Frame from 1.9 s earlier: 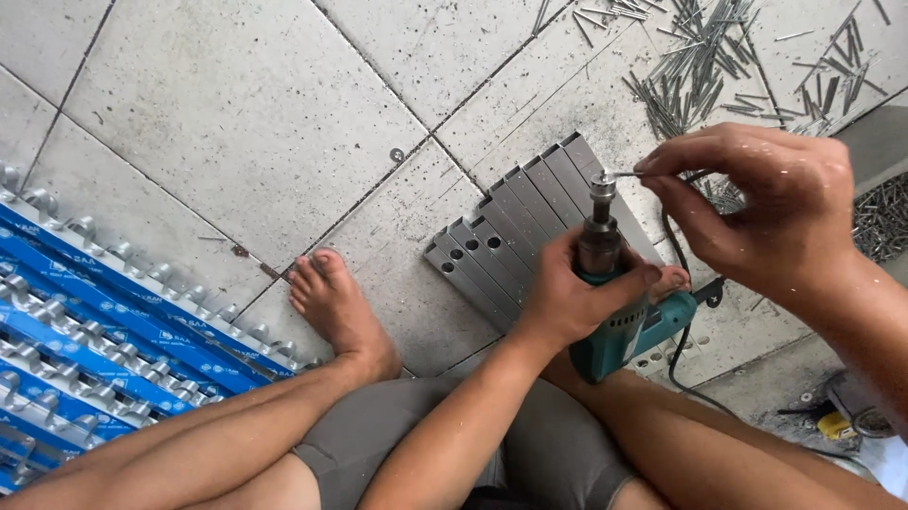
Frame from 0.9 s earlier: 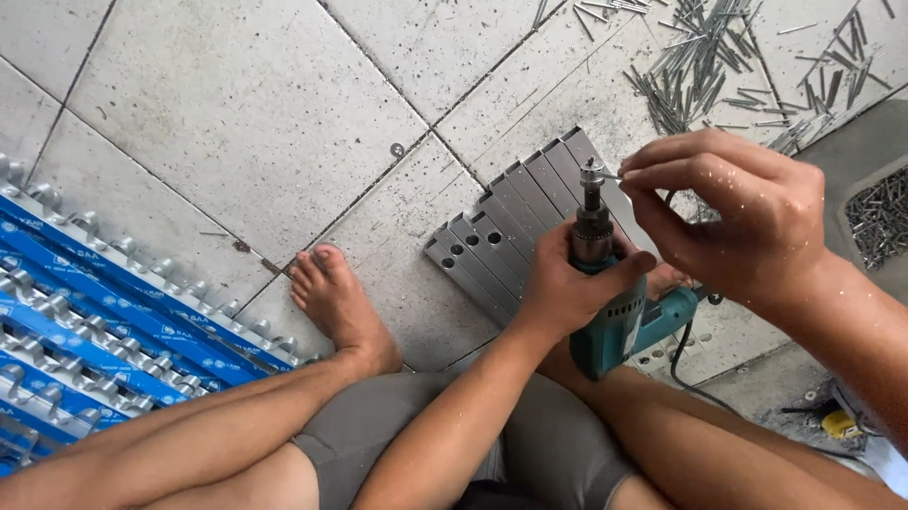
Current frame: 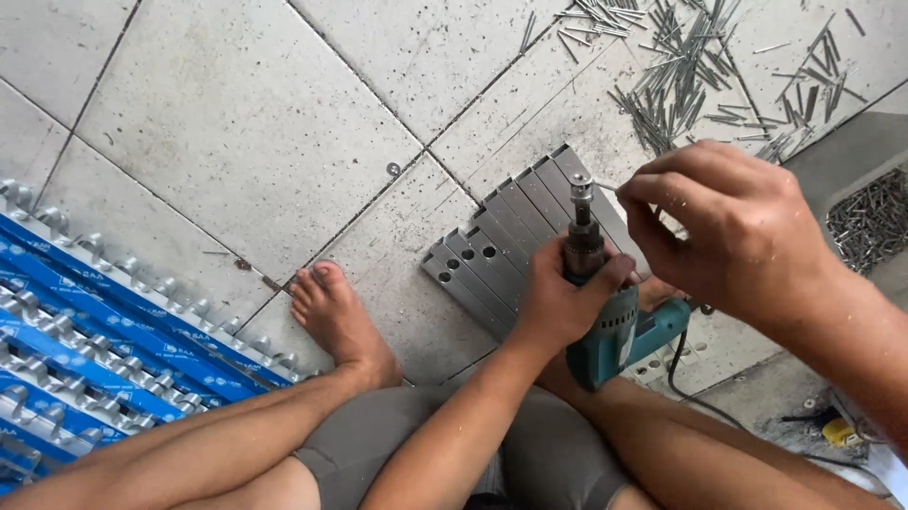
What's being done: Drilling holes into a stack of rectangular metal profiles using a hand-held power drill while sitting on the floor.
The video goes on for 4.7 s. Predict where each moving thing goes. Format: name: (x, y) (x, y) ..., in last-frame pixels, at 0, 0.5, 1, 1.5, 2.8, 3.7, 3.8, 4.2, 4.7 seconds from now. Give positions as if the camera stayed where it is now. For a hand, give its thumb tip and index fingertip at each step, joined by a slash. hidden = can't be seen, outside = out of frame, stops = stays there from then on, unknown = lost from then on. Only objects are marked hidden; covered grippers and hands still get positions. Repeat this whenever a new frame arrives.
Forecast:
teal corded power drill: (602, 315) (600, 317) (611, 322) (642, 353) (799, 466) (829, 471) (828, 471) (818, 474) (789, 440)
left hand: (625, 267)/(612, 262) (625, 271)/(611, 266) (645, 281)/(631, 277) (591, 251)/(593, 251) (835, 483)/(816, 426) (873, 475)/(831, 435) (872, 475)/(831, 433) (860, 483)/(844, 442) (828, 454)/(823, 404)
right hand: (640, 203)/(639, 193) (702, 160)/(665, 93) (629, 170)/(635, 186) (726, 427)/(735, 310) (736, 482)/(813, 496) outside/(851, 497) outside/(848, 496) (752, 509)/(830, 508) (719, 480)/(790, 468)

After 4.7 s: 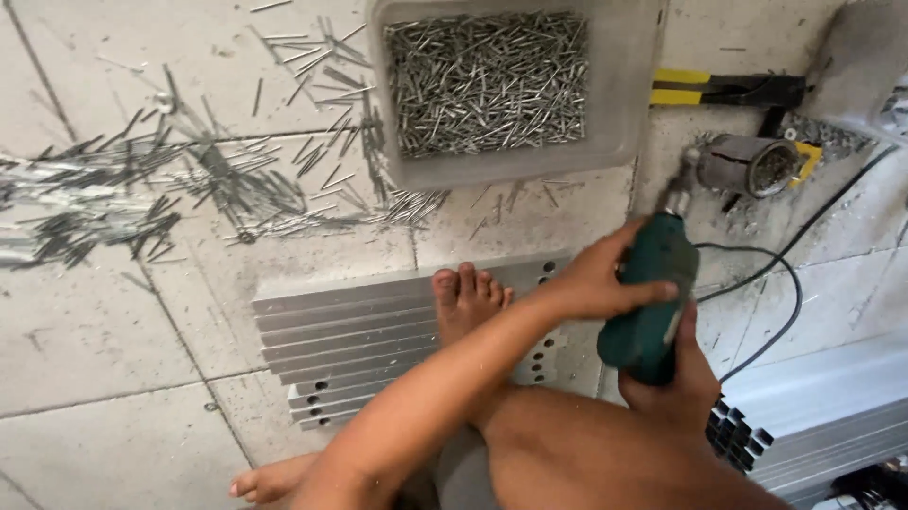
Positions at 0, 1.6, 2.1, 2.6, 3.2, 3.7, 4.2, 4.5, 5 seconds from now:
teal corded power drill: (653, 288) (590, 318) (604, 310) (646, 305) (702, 286) (708, 274) (344, 409) (308, 492) outside
left hand: (664, 295)/(659, 221) (647, 276)/(637, 275) (652, 262)/(635, 280) (704, 290)/(675, 236) (748, 280)/(721, 245) (676, 316)/(676, 243) (230, 398)/(280, 353) (235, 469)/(267, 433) (277, 476)/(305, 433)

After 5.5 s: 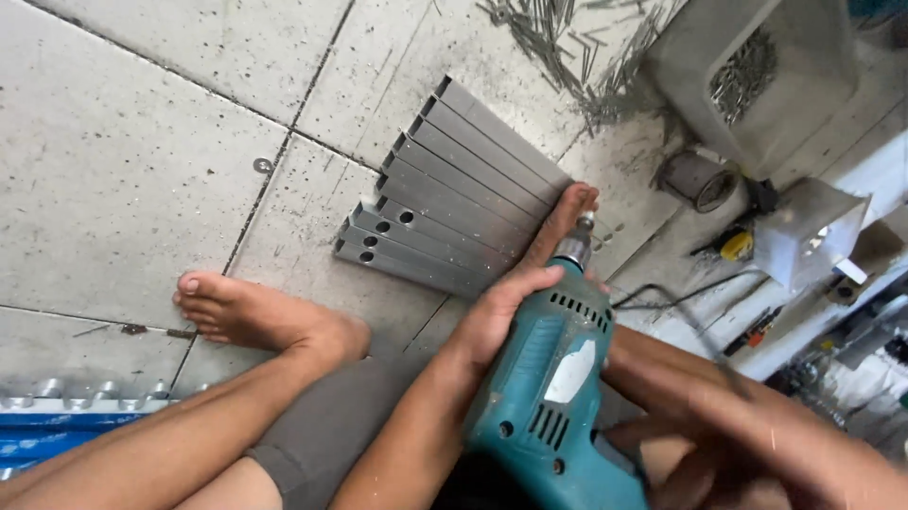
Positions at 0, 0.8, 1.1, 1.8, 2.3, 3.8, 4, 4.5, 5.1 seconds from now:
teal corded power drill: (550, 375) (519, 308) (542, 313) (514, 297) (519, 295) (513, 295) (511, 297) (513, 296) (502, 293)
left hand: (563, 273)/(580, 190) (490, 221)/(516, 201) (482, 232)/(503, 241) (461, 231)/(482, 227) (460, 228)/(481, 223) (468, 223)/(480, 226) (465, 225)/(486, 227) (464, 224)/(487, 225) (452, 223)/(485, 217)
right hand: (683, 456)/(596, 375) (714, 235)/(707, 219) (615, 422)/(601, 310) (570, 386)/(546, 279) (575, 384)/(550, 275) (576, 391)/(545, 269) (571, 385)/(539, 269) (578, 380)/(539, 267) (579, 340)/(514, 256)

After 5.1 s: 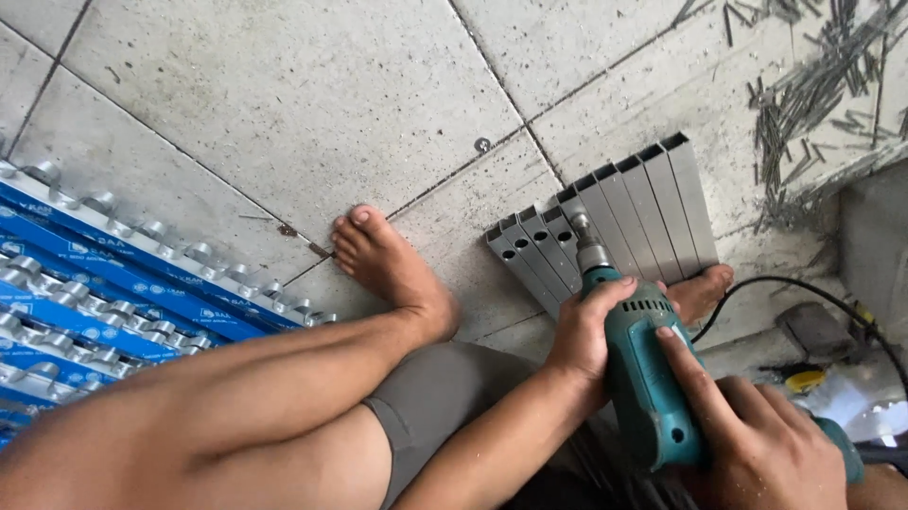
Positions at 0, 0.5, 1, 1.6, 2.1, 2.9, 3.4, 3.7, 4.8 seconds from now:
teal corded power drill: (647, 366) (647, 356) (652, 360) (665, 359) (667, 356) (663, 359) (662, 360) (661, 359) (658, 345)
left hand: (625, 285)/(655, 288) (623, 278)/(656, 284) (626, 277)/(660, 282) (639, 276)/(668, 282) (642, 274)/(668, 278) (639, 275)/(664, 280) (633, 277)/(672, 281) (633, 278)/(674, 283) (630, 270)/(656, 283)
right hand: (704, 435)/(670, 334) (682, 452)/(678, 325) (693, 447)/(677, 335) (690, 438)/(687, 333) (703, 456)/(696, 336) (712, 436)/(689, 324) (710, 438)/(687, 324) (707, 434)/(688, 322) (701, 441)/(685, 318)

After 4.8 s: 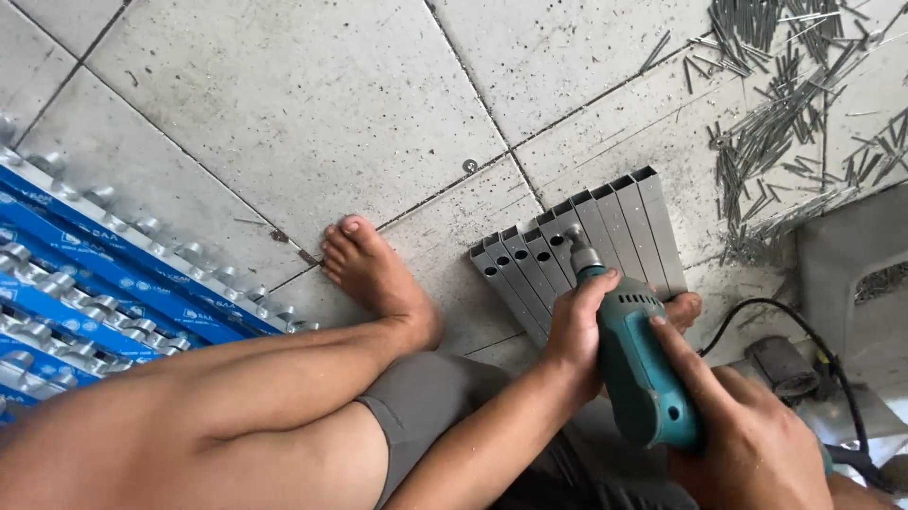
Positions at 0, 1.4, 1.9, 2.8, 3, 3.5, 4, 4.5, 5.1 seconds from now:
teal corded power drill: (638, 351) (659, 361) (656, 362) (657, 357) (650, 353) (657, 349) (655, 338) (659, 347) (653, 341)
left hand: (610, 280)/(634, 293) (637, 285)/(665, 291) (627, 279)/(659, 292) (627, 277)/(660, 290) (620, 277)/(670, 286) (618, 267)/(647, 284) (607, 262)/(655, 275) stops
right hand: (683, 446)/(662, 325) (677, 459)/(686, 340) (691, 453)/(679, 335) (685, 453)/(679, 329) (701, 445)/(672, 320) (713, 460)/(685, 310) (663, 412)/(693, 314) (675, 439)/(689, 324) (680, 431)/(679, 320)

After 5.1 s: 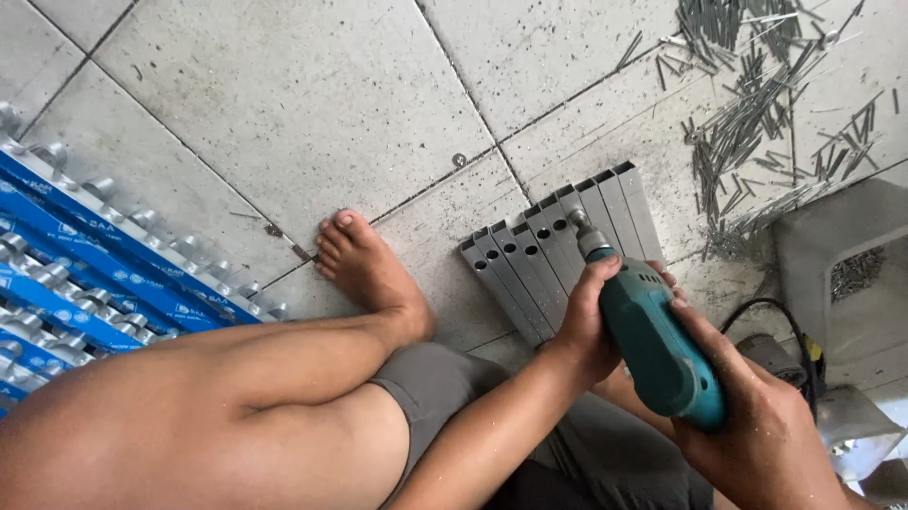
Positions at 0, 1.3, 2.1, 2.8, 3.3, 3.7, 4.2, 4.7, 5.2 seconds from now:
teal corded power drill: (655, 330) (668, 347) (669, 342) (661, 346) (651, 340) (666, 334) (672, 347) (683, 344) (683, 345)
left hand: (613, 259)/(660, 271) (630, 268)/(675, 286) (630, 265)/(677, 284) (619, 268)/(677, 289) (607, 264)/(664, 267) (613, 252)/(663, 269) (627, 258)/(682, 278) (639, 255)/(686, 276) (641, 252)/(694, 275)
right hand: (682, 419)/(681, 309) (671, 436)/(694, 328) (673, 436)/(699, 325) (688, 436)/(692, 322) (710, 434)/(676, 309) (673, 416)/(703, 306) (705, 448)/(705, 328) (679, 440)/(715, 329) (712, 437)/(719, 328)

